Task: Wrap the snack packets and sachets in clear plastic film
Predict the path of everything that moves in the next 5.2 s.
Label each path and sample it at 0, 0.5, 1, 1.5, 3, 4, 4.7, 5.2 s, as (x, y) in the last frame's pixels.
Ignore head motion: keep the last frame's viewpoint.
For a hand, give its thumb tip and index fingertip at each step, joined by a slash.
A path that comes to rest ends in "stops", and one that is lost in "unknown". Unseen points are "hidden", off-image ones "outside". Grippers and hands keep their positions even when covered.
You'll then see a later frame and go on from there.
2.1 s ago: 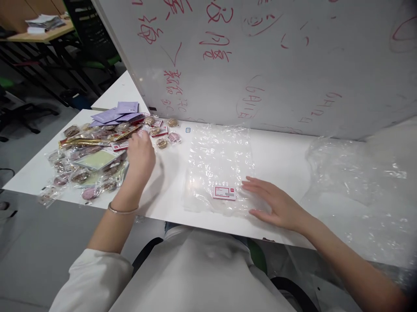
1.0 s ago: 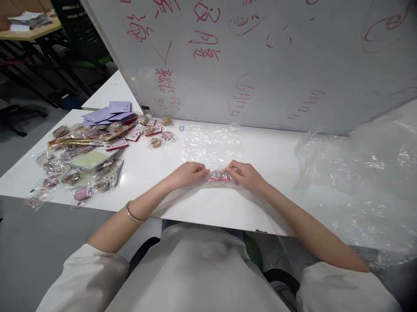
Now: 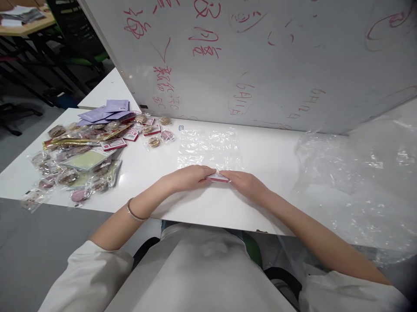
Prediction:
clear plastic film sheet: (210, 153) (208, 160) (206, 166) (208, 170) (210, 151) (227, 149) (280, 167) outside
small snack packet with red and white label: (219, 178) (209, 173) (206, 180) (209, 171) (210, 151) (226, 150) (264, 168) outside
left hand: (210, 179)/(217, 179) (202, 168)/(192, 168) (183, 182)/(197, 174) (189, 165)/(187, 162) (190, 159)/(195, 148) (209, 150)/(214, 133) (242, 158)/(245, 153) (227, 164)/(229, 159)
right hand: (230, 180)/(218, 174) (218, 170)/(234, 169) (228, 190)/(216, 176) (226, 165)/(233, 164) (230, 157)/(221, 139) (238, 137)/(227, 139) (278, 165)/(270, 154) outside

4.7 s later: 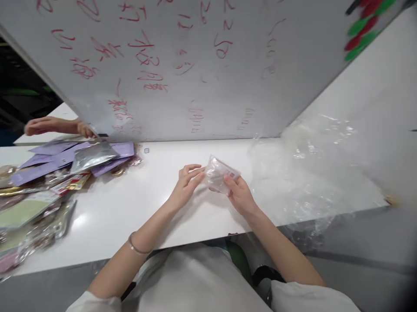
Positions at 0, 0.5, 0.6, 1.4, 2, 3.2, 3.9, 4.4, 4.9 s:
clear plastic film sheet: (220, 175) (396, 62) hidden hidden hidden hidden hidden hidden hidden
small snack packet with red and white label: (220, 177) (383, 66) hidden hidden hidden hidden hidden hidden hidden
clear plastic film sheet: hidden (278, 160) (274, 165) (186, 166) (171, 193) (155, 194) (155, 194) (155, 194) (173, 188)
green and silver foil sachet: (93, 157) (93, 157) (93, 157) (93, 157) (93, 157) (64, 143) (178, 191) (176, 188) (176, 188)
purple sachet: (117, 156) (117, 156) (117, 156) (117, 156) (117, 156) (117, 156) (127, 150) (153, 159) (181, 196)
left hand: (200, 172)/(204, 167) (189, 179)/(193, 174) (189, 180)/(193, 175) (167, 180)/(154, 171) (170, 193)/(168, 178) (73, 157)/(81, 161) (133, 158)/(131, 146) (139, 161)/(145, 169) (176, 228)/(173, 218)
right hand: (227, 172)/(222, 164) (318, 112)/(333, 115) (276, 134)/(286, 136) (196, 197)/(186, 197) (176, 184)/(174, 168) (188, 181)/(188, 161) (185, 189)/(194, 168) (191, 188)/(190, 163) (195, 229)/(195, 217)

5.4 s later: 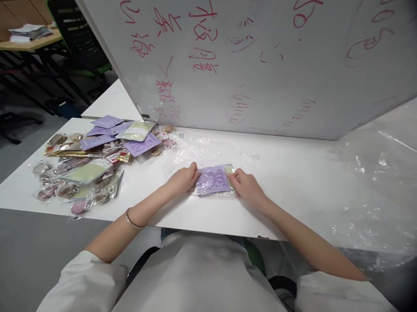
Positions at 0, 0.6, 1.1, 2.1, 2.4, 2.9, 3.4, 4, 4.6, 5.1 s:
clear plastic film sheet: (212, 169) (214, 171) (218, 174) (210, 171) (206, 177) (205, 177) (205, 176) (212, 176) (208, 176) hidden
green and silver foil sachet: (218, 178) (220, 174) (218, 177) (210, 171) (214, 177) (209, 177) (207, 176) (217, 177) (209, 176) hidden
purple sachet: (212, 180) (213, 178) hidden hidden (202, 177) (200, 176) (199, 176) (203, 175) (201, 177) hidden
left hand: (200, 172)/(197, 175) (207, 198)/(215, 180) (204, 174)/(196, 182) (178, 171)/(185, 171) (180, 172)/(181, 167) (186, 187)/(185, 182) (179, 182)/(179, 170) (211, 195)/(212, 177) (206, 193)/(216, 187) (197, 191)/(204, 180)
right hand: (228, 175)/(233, 183) (235, 196)/(224, 183) (240, 174)/(236, 171) (235, 166)/(229, 168) (232, 168)/(230, 165) (209, 194)/(209, 170) (212, 186)/(202, 175) (225, 169)/(228, 174) (211, 186)/(206, 178) unknown

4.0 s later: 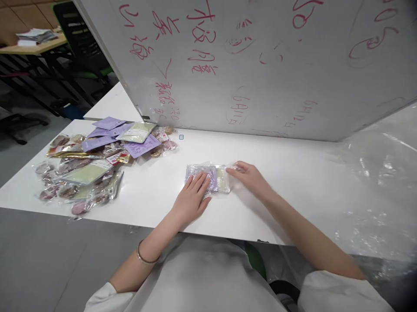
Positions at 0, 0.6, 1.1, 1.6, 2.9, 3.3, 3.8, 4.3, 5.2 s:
green and silver foil sachet: (215, 179) (206, 178) hidden hidden hidden hidden hidden hidden hidden
clear plastic film sheet: hidden hidden (298, 198) (292, 199) (188, 209) stops
green and silver foil sachet: (137, 132) (137, 132) (137, 132) (137, 132) (137, 132) (146, 135) (202, 186) (216, 192) (208, 194)
purple sachet: (141, 146) (141, 146) (141, 146) (141, 146) (141, 146) (141, 146) (141, 146) (150, 169) (220, 188)
purple sachet: hidden hidden hidden hidden (121, 135) (121, 135) (121, 135) (121, 135) (161, 161)
left hand: (210, 197)/(212, 179) (205, 195)/(215, 189) (196, 193)/(203, 182) (207, 195)/(214, 188) (155, 147)/(147, 134) (143, 143)/(145, 137) (181, 185)/(198, 176) (149, 178)/(147, 161) (181, 166)/(184, 160)
right hand: (225, 170)/(228, 175) (211, 187)/(205, 180) unknown

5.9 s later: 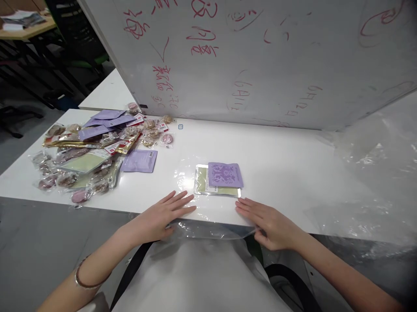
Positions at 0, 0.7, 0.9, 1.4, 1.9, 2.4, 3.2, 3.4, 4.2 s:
clear plastic film sheet: (210, 201) (210, 179) (210, 178) (218, 162) (218, 168) (218, 171) (215, 169) (214, 170) (217, 166)
green and silver foil sachet: (210, 182) (209, 183) (209, 182) (219, 163) (214, 169) (214, 172) (205, 174) (206, 173) (206, 169)
purple sachet: (225, 175) (219, 173) (219, 174) hidden hidden hidden (217, 172) (216, 173) hidden
left hand: (179, 225)/(196, 208) (185, 186)/(197, 179) (178, 194)/(190, 179) (186, 153)/(187, 162) (181, 165)/(183, 154) (181, 181)/(190, 175) (190, 193)/(199, 172) (187, 186)/(194, 175) (187, 180)/(190, 167)
right hand: (258, 227)/(235, 211) (242, 198)/(230, 183) (247, 197)/(233, 182) (252, 161)/(246, 164) (254, 156)/(258, 152) (250, 171)/(242, 177) (239, 185)/(230, 165) (247, 173)/(232, 172) (206, 188)/(199, 167)

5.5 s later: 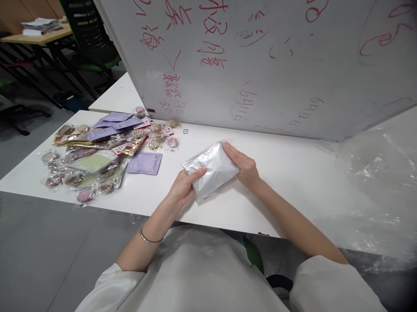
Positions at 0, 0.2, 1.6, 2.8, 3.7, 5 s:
clear plastic film sheet: hidden hidden (363, 191) (216, 180) (218, 181) (222, 172)
left hand: (207, 168)/(207, 161) (207, 162)/(208, 160) (210, 174)/(210, 167) (197, 163)/(195, 154) (184, 182)/(176, 189) (164, 140)/(165, 130)
right hand: (229, 160)/(221, 147) (223, 164)/(224, 147) (340, 144)/(349, 152) (229, 169)/(221, 166) (212, 162)/(217, 146) (217, 199)/(210, 181)

